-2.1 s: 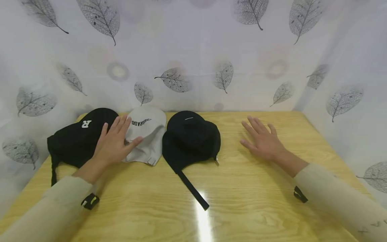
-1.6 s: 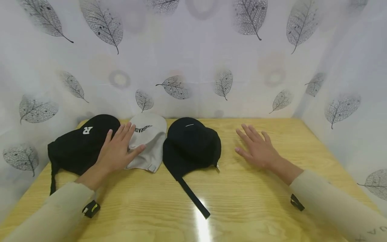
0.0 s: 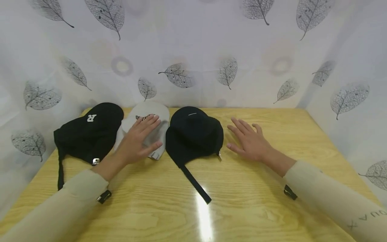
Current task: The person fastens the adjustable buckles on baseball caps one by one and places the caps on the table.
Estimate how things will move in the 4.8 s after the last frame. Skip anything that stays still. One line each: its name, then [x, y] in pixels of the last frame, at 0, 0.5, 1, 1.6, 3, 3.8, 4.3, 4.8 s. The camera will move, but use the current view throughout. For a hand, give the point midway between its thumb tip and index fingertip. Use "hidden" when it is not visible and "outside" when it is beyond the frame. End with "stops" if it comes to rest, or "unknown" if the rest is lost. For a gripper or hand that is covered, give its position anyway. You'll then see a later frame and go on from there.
left hand: [160, 131] [164, 133] [175, 138] [184, 143] [197, 161] [199, 176] [195, 182] [195, 183]
right hand: [228, 135] [223, 137] [220, 140] unknown

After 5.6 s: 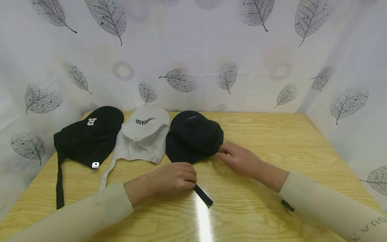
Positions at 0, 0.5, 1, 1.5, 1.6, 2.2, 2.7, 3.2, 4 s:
left hand: [193, 187] [193, 186] [199, 195] [201, 195] [202, 195] [202, 180] [192, 163] [192, 165] [196, 165]
right hand: [217, 157] [220, 149] [215, 157] [215, 150] [215, 152] [210, 167] [208, 164] stops

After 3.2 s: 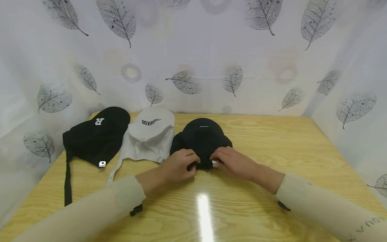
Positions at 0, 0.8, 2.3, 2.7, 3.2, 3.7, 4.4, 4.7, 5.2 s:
left hand: [197, 165] [201, 166] [203, 166] stops

